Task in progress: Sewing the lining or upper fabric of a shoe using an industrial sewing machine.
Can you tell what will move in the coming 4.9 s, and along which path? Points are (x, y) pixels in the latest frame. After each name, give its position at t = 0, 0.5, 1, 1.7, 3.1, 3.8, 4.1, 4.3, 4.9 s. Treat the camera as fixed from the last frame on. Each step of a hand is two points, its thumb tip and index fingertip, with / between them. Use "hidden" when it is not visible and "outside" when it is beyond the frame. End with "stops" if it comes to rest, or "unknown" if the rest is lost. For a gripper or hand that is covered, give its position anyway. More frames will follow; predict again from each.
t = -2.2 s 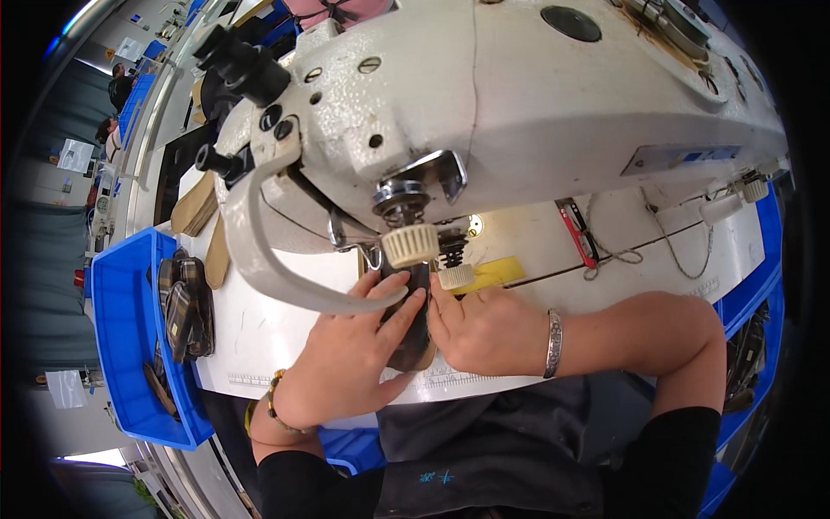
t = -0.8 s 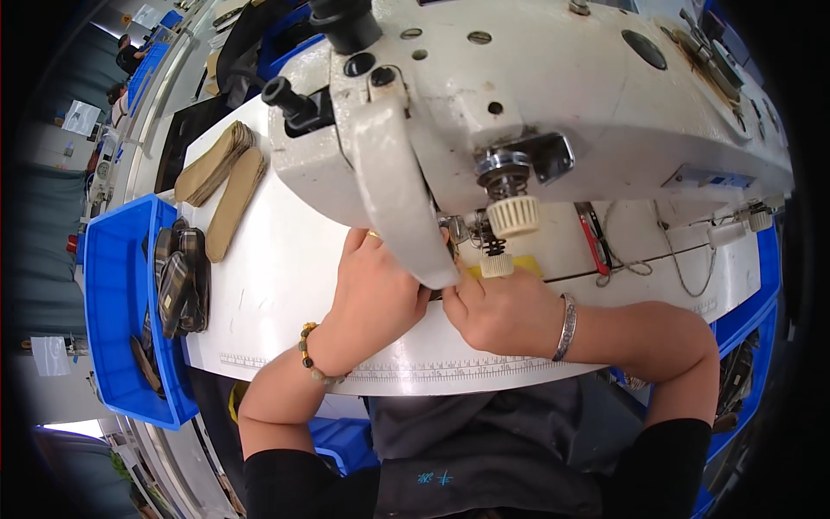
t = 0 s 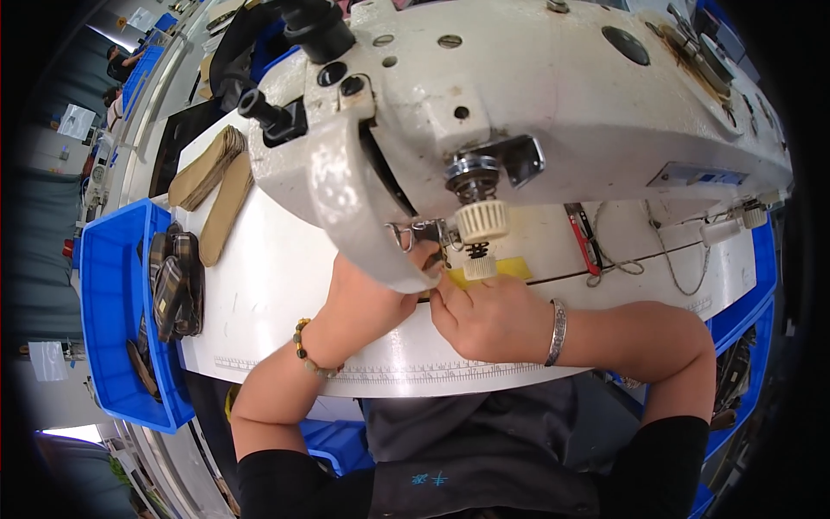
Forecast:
brown plaid shoe upper with tan lining: (423, 243) (418, 261) (427, 254) (430, 257) (427, 255) (414, 245) (412, 245) (414, 247) (407, 251)
left hand: (416, 275)/(424, 255) (398, 262)/(413, 244) (395, 255)/(416, 237) (405, 259)/(415, 243) (421, 274)/(422, 257) (422, 245)/(421, 215) (420, 249)/(414, 207) (423, 245)/(416, 205) (413, 245)/(412, 208)
right hand: (454, 315)/(449, 295) (442, 264)/(455, 257) (454, 262)/(449, 255) (447, 258)/(454, 251) (462, 302)/(462, 294) (461, 273)/(444, 251) (461, 276)/(439, 253) (462, 277)/(439, 254) (456, 287)/(450, 269)

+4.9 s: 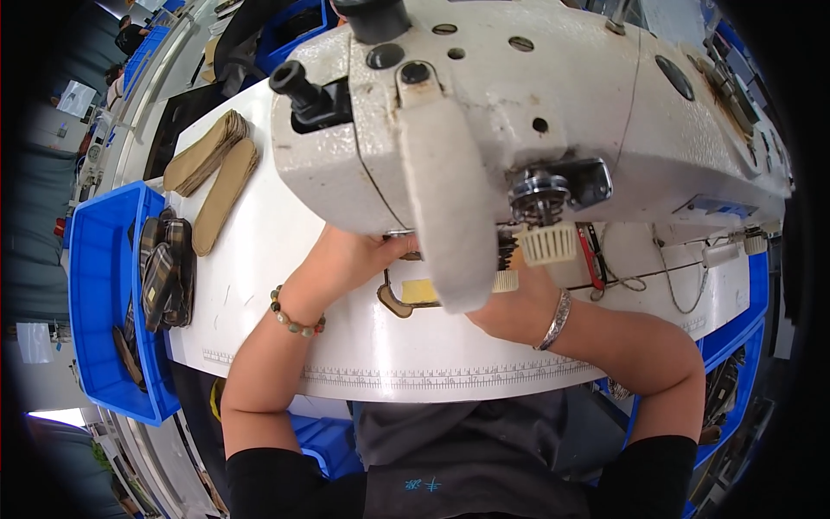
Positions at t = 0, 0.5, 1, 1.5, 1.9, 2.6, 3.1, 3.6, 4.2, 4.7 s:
brown plaid shoe upper with tan lining: (410, 253) (415, 251) (413, 247) (410, 244) (411, 243) (347, 223) (340, 230) (342, 247) (343, 248) (361, 257)
left hand: (417, 247)/(419, 209) (421, 247)/(421, 214) (427, 253)/(424, 213) (421, 239)/(415, 198) (420, 237)/(418, 200) (416, 224)/(401, 218) (422, 223)/(402, 219) (413, 238)/(401, 197) (378, 257)/(392, 242) (391, 255)/(403, 243)
right hand: (458, 292)/(452, 274) (474, 280)/(481, 275) (467, 279)/(480, 272) (462, 276)/(479, 272) (463, 277)/(478, 270) (451, 281)/(448, 267) (460, 289)/(438, 259) (462, 289)/(462, 282) (446, 278)/(429, 261) (447, 294)/(434, 282)

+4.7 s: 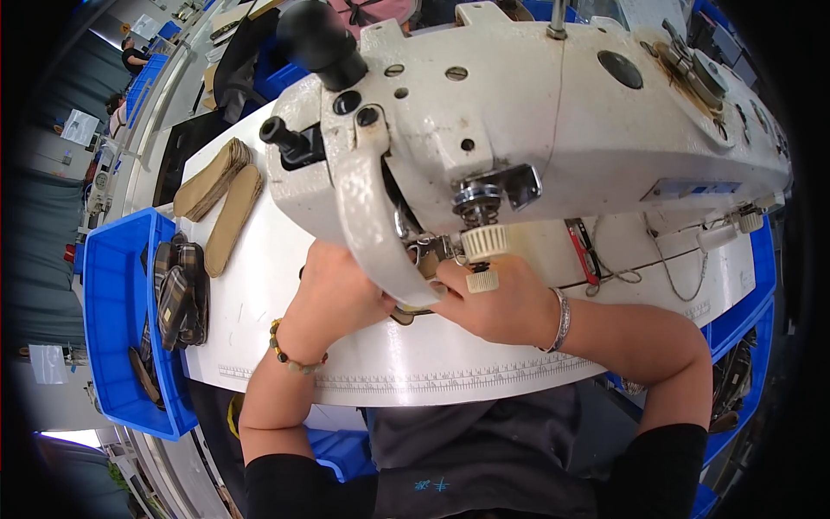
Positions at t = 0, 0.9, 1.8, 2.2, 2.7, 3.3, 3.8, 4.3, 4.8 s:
brown plaid shoe upper with tan lining: (363, 270) (349, 264) (344, 264) (347, 264) (361, 268) (361, 273) (373, 281) (378, 312) (379, 315)
left hand: (392, 267)/(402, 255) (410, 262)/(407, 258) (398, 281)/(429, 258) (396, 276)/(424, 257) (407, 270)/(414, 257) (408, 269)/(414, 258) (400, 267)/(399, 260) (400, 268)/(404, 266) (409, 266)/(404, 268)
right hand: (447, 300)/(434, 290) (451, 309)/(455, 304) (452, 312)/(464, 315) (452, 312)/(462, 314) (453, 302)/(452, 294) (446, 307)/(448, 304) (445, 301)/(443, 291) (445, 299)/(447, 293) (447, 305)/(438, 297)

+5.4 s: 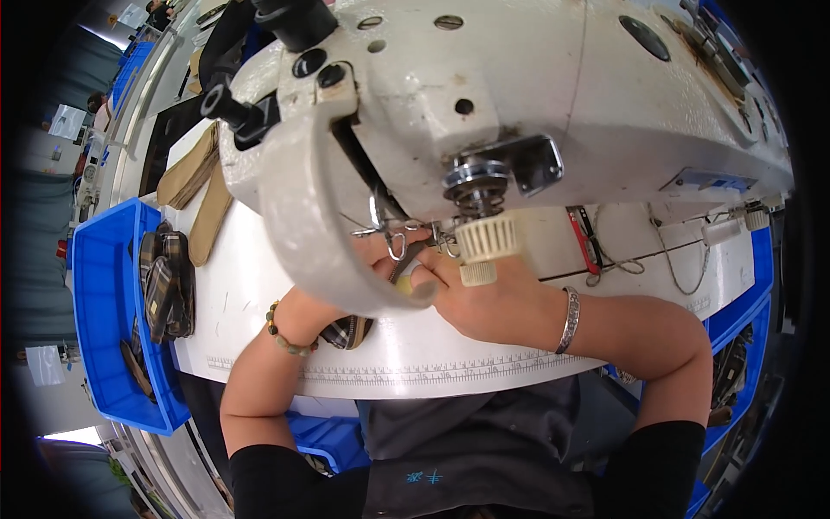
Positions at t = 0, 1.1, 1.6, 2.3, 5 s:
brown plaid shoe upper with tan lining: (367, 298) (371, 298) (387, 310) (408, 318) (383, 256)
left hand: (400, 254)/(409, 248) (400, 260)/(404, 251) (408, 257)/(410, 241) (418, 259)/(422, 237) (394, 306)/(413, 281)
right hand: (435, 292)/(427, 282) (434, 295)/(437, 290) (446, 288)/(439, 278) (444, 307)/(453, 304) (455, 313)/(452, 289)

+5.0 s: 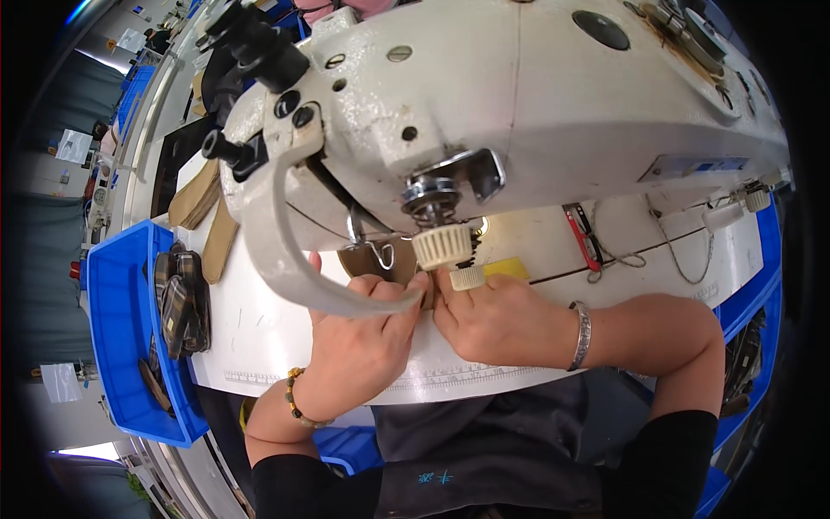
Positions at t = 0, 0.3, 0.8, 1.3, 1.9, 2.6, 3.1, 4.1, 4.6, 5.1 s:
brown plaid shoe upper with tan lining: (386, 266) (387, 266) (398, 257) (413, 248) (404, 263) (408, 262) (414, 252) (407, 248) (380, 234) (405, 252)
left hand: (399, 314)/(416, 289) (401, 304)/(409, 286) (425, 304)/(435, 293) (411, 276)/(420, 267) (389, 272)/(397, 259) (392, 276)/(418, 257) (405, 263)/(396, 255) (385, 268)/(410, 241) (394, 276)/(414, 245) (390, 274)/(413, 240)
right hand: (460, 318)/(456, 294) (462, 320)/(467, 307) (466, 326)/(455, 307) (462, 303)/(467, 299) (460, 296)/(464, 289) (457, 296)/(463, 293) (459, 283)/(466, 280) (469, 269)/(476, 264) (453, 268)/(435, 248) (460, 271)/(476, 265)

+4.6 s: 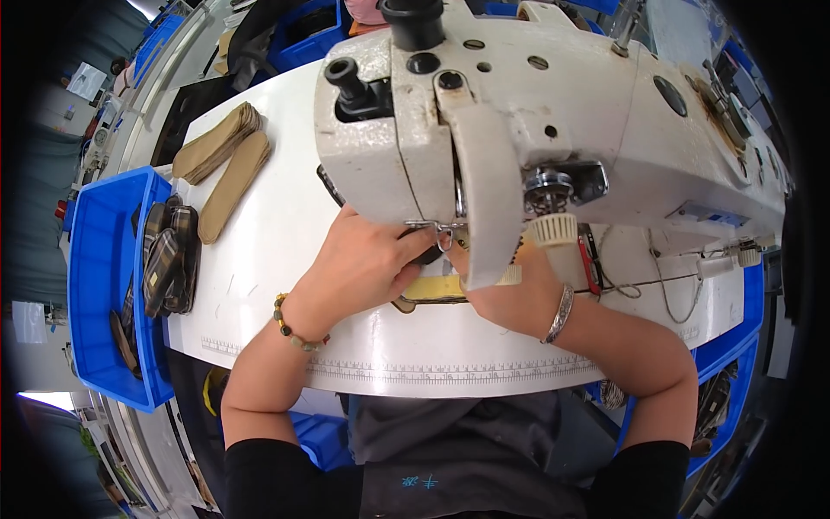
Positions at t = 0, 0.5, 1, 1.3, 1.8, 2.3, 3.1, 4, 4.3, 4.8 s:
brown plaid shoe upper with tan lining: (396, 223) (417, 246) (410, 245) (371, 222) (358, 224) (356, 229) (399, 236) (355, 232) (398, 239) (402, 242)
left hand: (402, 267)/(429, 241) (400, 265)/(431, 235) (404, 260)/(424, 235) (402, 263)/(421, 245) (399, 256)/(422, 241) (407, 258)/(429, 242) (409, 252)/(420, 242) (401, 259)/(420, 249) (418, 269)/(427, 241) (413, 253)/(412, 239)
right hand: (460, 270)/(447, 248) (465, 274)/(481, 271) (467, 280)/(480, 276) (471, 282)/(482, 282) (472, 286)/(481, 285) (459, 269)/(451, 264) (457, 269)/(451, 264) (468, 279)/(471, 271) (466, 282)/(464, 266) (466, 275)/(458, 257)

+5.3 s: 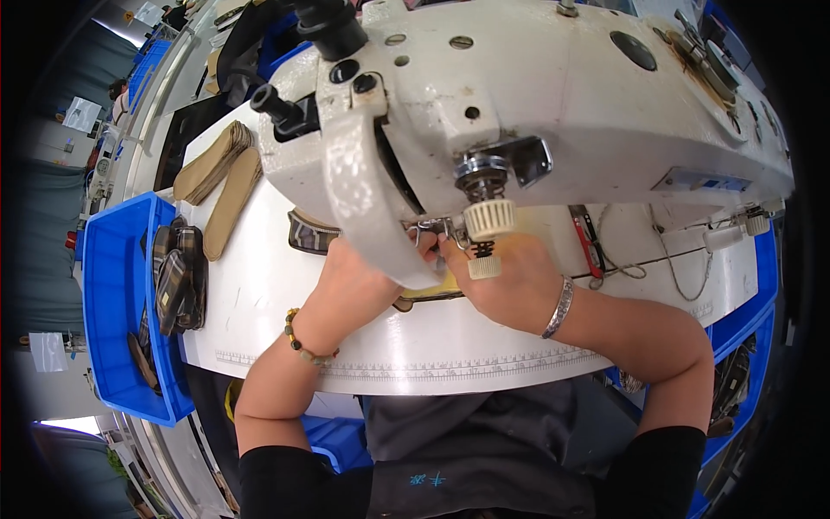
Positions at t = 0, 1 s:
brown plaid shoe upper with tan lining: (344, 236) (355, 289)
left hand: (417, 257)/(424, 244) (400, 321)/(410, 310)

